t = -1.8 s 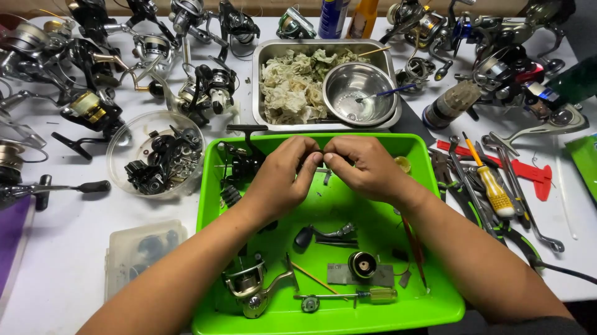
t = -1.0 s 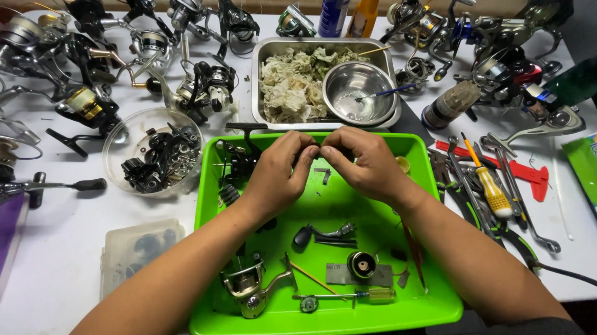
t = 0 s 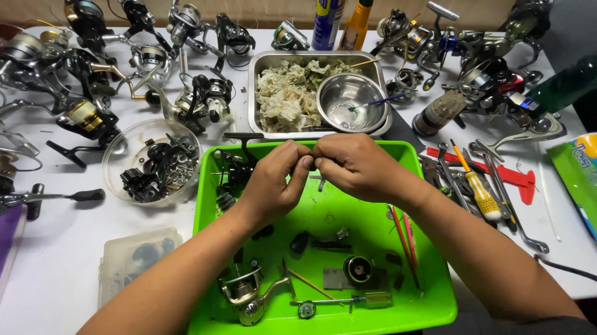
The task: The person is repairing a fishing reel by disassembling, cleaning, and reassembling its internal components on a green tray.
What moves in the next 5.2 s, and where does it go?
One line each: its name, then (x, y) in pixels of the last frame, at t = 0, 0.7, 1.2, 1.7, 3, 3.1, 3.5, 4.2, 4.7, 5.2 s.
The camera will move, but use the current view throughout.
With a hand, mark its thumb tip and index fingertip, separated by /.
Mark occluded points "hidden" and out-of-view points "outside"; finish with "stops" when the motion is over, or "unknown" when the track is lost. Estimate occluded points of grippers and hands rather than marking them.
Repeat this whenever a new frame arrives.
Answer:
right hand: (319, 157)/(321, 168) (318, 161)/(319, 171) (319, 160)/(318, 170) (319, 157)/(317, 167) (322, 150)/(319, 150) (322, 152)/(322, 153) (319, 150)/(315, 154) (320, 149)/(311, 154) (318, 157)/(313, 162) (318, 158)/(314, 164)

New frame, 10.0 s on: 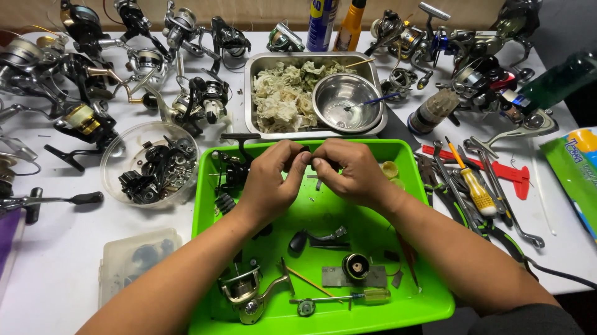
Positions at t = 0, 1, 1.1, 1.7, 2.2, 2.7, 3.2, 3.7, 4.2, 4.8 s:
right hand: (314, 157)/(313, 167) (323, 154)/(323, 165) (322, 156)/(322, 167) (320, 151)/(317, 155) (318, 159)/(315, 167) (317, 157)/(316, 167) (317, 153)/(318, 164) (318, 153)/(318, 165) (313, 157)/(313, 166) (318, 159)/(320, 170)

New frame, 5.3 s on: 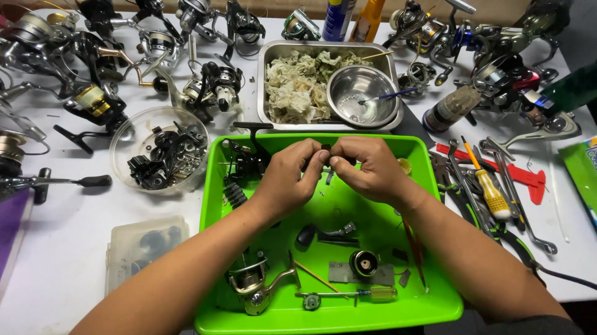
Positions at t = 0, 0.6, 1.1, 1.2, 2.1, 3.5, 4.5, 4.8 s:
small dark sandpaper piece: (327, 151) (331, 147) (326, 148) (326, 148) (324, 146) (333, 137) (325, 143) (331, 148)
left hand: (324, 152)/(325, 161) (320, 148)/(322, 146) (322, 148)/(322, 143) (321, 148)/(321, 142) (318, 144)/(318, 143) (316, 143)/(319, 138) (316, 144)/(323, 137) (323, 150)/(327, 142)
right hand: (332, 156)/(334, 169) (337, 143)/(339, 155) (332, 145)/(330, 152) (330, 147)/(329, 147) (327, 152)/(327, 148) (338, 139)/(336, 138) (330, 143)/(324, 136) (333, 142)/(326, 130)

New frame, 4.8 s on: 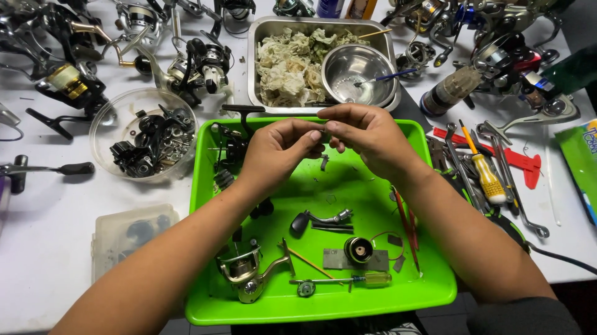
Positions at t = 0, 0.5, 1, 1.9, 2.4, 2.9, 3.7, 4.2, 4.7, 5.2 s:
small dark sandpaper piece: (326, 133) (331, 114) (317, 128) (322, 135) (322, 130) (309, 120) (326, 107) (330, 107) (331, 109) (335, 105)
left hand: (318, 135)/(323, 127) (313, 132)/(315, 118) (309, 131)/(311, 108) (313, 133)/(320, 139) (311, 132)/(319, 138) (302, 124)/(313, 130) (328, 178)/(334, 178) stops
right hand: (329, 126)/(321, 114) (329, 121)/(332, 99) (322, 132)/(321, 124) (325, 139)/(325, 131) (323, 134)/(324, 131) (314, 125)/(315, 122) (329, 116)/(327, 100) (329, 117)/(326, 92) (335, 112)/(328, 98) (333, 111)/(330, 90)

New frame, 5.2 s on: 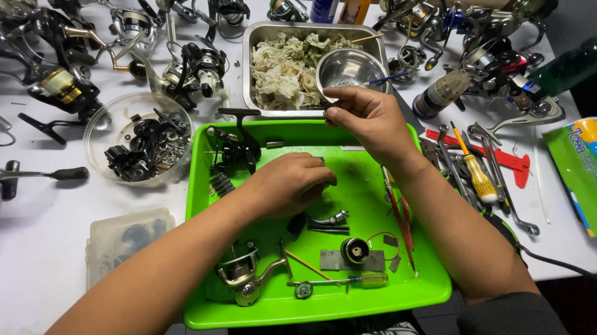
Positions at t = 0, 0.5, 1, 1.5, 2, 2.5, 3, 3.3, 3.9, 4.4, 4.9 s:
small dark sandpaper piece: (329, 108) (333, 100) (333, 99) (330, 105) (322, 114) (311, 129) (310, 124) (308, 118) (306, 124) stops
left hand: (324, 184)/(329, 181) (326, 184)/(328, 183) (326, 185)/(328, 184) (325, 186)/(329, 184) (302, 130)/(305, 114) (301, 127)/(302, 130) (301, 129)/(306, 130) (292, 123)/(298, 124) (300, 137)/(304, 138) stops
right hand: (328, 114)/(325, 93) (333, 107)/(327, 89) (333, 107)/(328, 86) (331, 111)/(332, 84) (324, 118)/(321, 101) (311, 134)/(308, 113) (311, 128)/(309, 113) (317, 123)/(316, 115) (310, 127)/(308, 127) stops

